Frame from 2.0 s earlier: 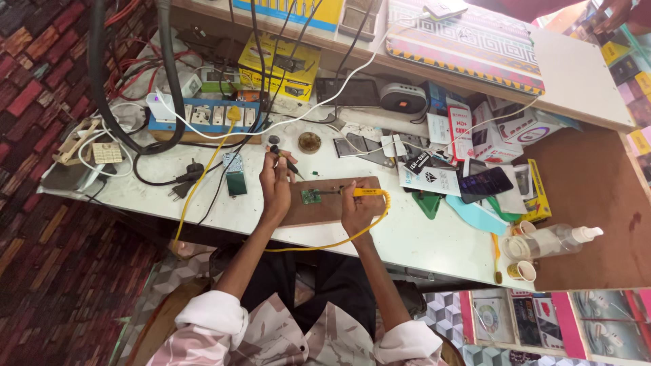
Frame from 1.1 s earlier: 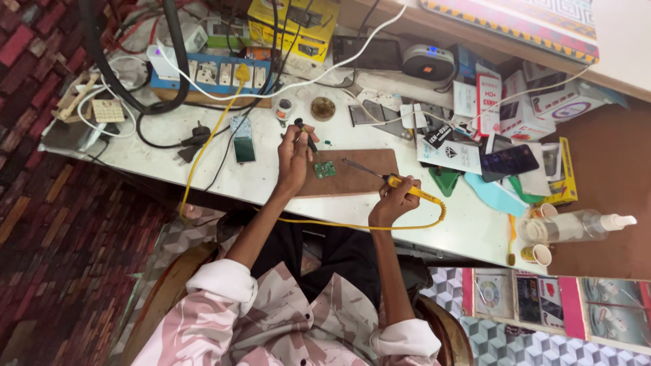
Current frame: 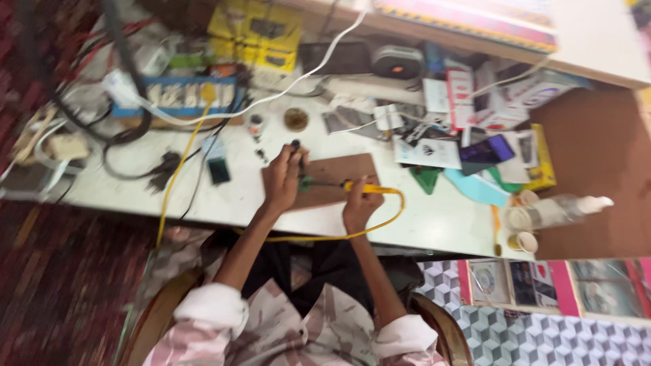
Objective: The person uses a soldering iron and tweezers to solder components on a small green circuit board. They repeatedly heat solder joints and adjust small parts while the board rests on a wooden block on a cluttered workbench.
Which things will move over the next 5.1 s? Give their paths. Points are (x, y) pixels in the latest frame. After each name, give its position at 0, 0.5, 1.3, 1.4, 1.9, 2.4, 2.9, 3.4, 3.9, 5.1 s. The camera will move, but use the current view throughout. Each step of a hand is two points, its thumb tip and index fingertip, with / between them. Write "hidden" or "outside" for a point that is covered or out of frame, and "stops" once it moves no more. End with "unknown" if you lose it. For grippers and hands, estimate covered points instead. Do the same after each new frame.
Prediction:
yellow soldering iron: (354, 187) (337, 185) (356, 169) (355, 169) (343, 176) (348, 169) (350, 168) (350, 171) (350, 165) (369, 176)
black and yellow precision screwdriver: (299, 155) (296, 161) (279, 150) (283, 151) (282, 154) (283, 164) (309, 155) (308, 153) (309, 165) (298, 155)
left hand: (299, 153)/(306, 154) (295, 159)/(300, 156) (272, 151)/(282, 153) (281, 152)/(288, 154) (279, 151)/(287, 153) (281, 164)/(287, 164) (307, 154)/(311, 156) (305, 151)/(312, 153) (306, 166)/(306, 158) (299, 154)/(301, 152)
right hand: (361, 175)/(354, 188) (330, 172)/(332, 179) (342, 169)/(344, 165) (349, 162)/(350, 170) (338, 176)/(339, 165) (340, 162)/(344, 172) (340, 160)/(347, 171) (339, 161)/(347, 172) (339, 159)/(347, 169) (384, 163)/(376, 174)

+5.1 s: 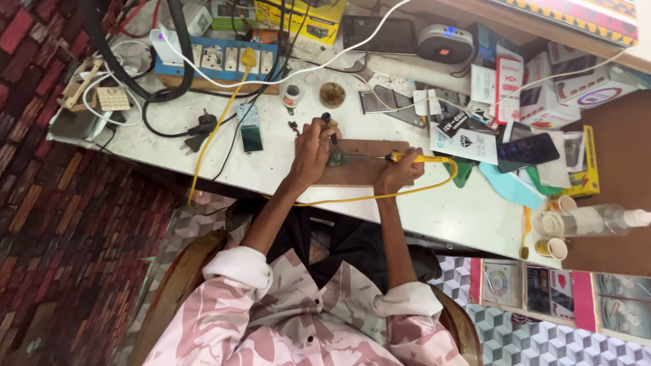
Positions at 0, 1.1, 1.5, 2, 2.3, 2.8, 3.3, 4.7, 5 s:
yellow soldering iron: (399, 158) (396, 160) (396, 161) (383, 153) (381, 147) (360, 136) (358, 185) (403, 192) (404, 177)
left hand: (331, 127)/(333, 126) (331, 139)/(341, 136) (327, 140)/(337, 135) (331, 140)/(340, 138) (331, 142)/(339, 139) (329, 142)/(337, 138) (331, 140)/(339, 137) (326, 137)/(335, 131) (327, 133)/(335, 139)
right hand: (416, 146)/(406, 156) (413, 152)/(400, 165) (413, 153)/(401, 164) (395, 142)/(387, 155) (375, 133)/(376, 150) (349, 137)/(362, 137) (348, 182)/(348, 169) (396, 190)/(404, 184) (400, 182)/(408, 171)

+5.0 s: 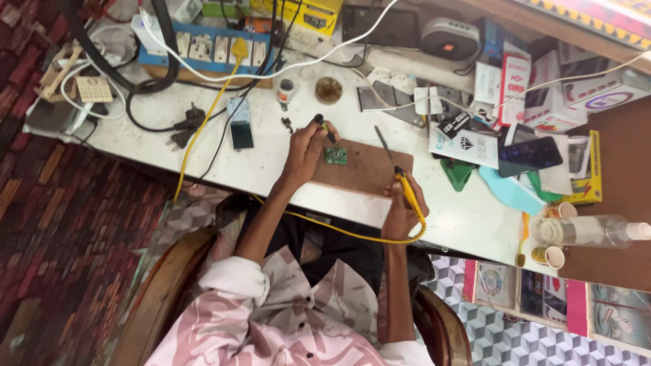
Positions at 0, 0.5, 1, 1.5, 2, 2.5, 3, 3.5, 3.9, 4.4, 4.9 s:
yellow soldering iron: (402, 178) (415, 173) (399, 175) (395, 175) (395, 175) (394, 173) (390, 168) (391, 166) (387, 164) (387, 163) (382, 140)
right hand: (397, 183)/(406, 172) (426, 172)/(414, 174) (411, 169)/(399, 176) (407, 169)/(395, 179) (404, 169)/(393, 178) (403, 168)/(394, 176) (400, 159)/(392, 171) (394, 156)/(390, 160) (389, 152)/(384, 162) (388, 151)/(383, 164) (372, 132)/(376, 142)

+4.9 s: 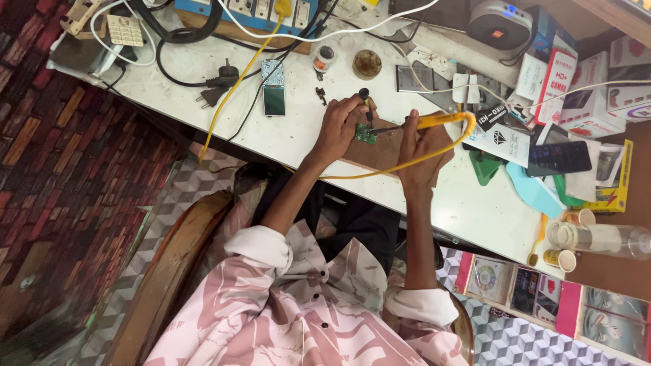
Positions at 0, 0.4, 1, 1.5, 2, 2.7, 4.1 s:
yellow soldering iron: (422, 122) (417, 118) (417, 118) (419, 144) (423, 169) (424, 161) (422, 159)
right hand: (414, 112)/(415, 123) (405, 111)/(416, 120) (413, 101)/(420, 118) (433, 134)/(422, 141) (441, 166)/(425, 173) (443, 156)/(439, 159) (442, 154)/(436, 159)

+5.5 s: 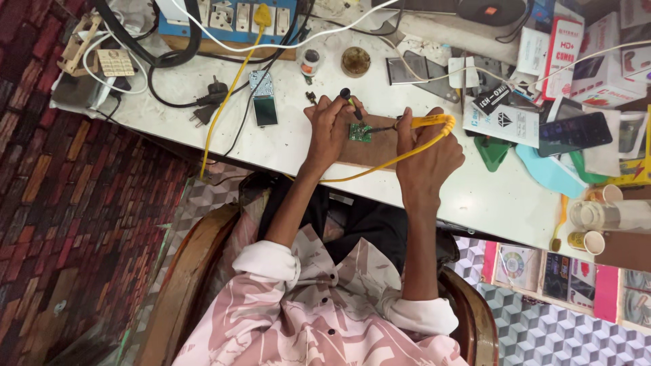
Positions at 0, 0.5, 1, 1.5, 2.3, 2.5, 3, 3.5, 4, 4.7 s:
yellow soldering iron: (412, 123) (406, 136) (397, 153) (388, 169) (382, 182) (388, 187) (431, 158) (422, 145) (420, 147) (405, 119)
right hand: (406, 110)/(423, 128) (397, 128)/(409, 138) (394, 156)/(400, 149) (383, 176)/(389, 163) (378, 193)/(381, 178) (384, 195)/(390, 185) (459, 157)/(441, 160) (447, 139)/(436, 148) (447, 139)/(433, 150) (395, 109)/(404, 120)

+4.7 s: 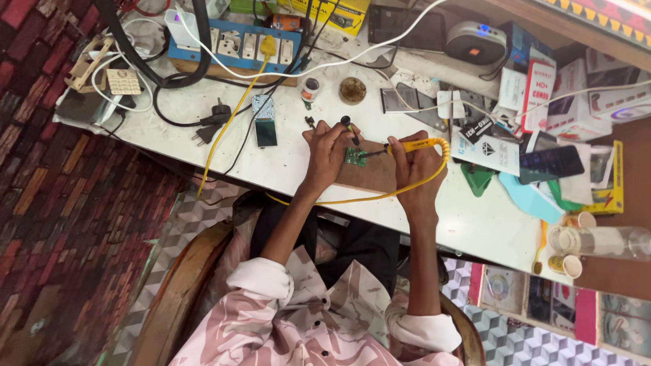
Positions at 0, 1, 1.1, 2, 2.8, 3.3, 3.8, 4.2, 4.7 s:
yellow soldering iron: (403, 147) (403, 151) (404, 152) (401, 147) (404, 147) (400, 170) (417, 179) (421, 181) (431, 177)
right hand: (393, 139)/(401, 148) (385, 151)/(403, 167) (385, 148)/(404, 163) (387, 144)/(399, 150) (392, 141)/(399, 155) (390, 167)/(392, 162) (432, 173)/(424, 183) (447, 175)/(434, 183) (460, 176)/(444, 177)

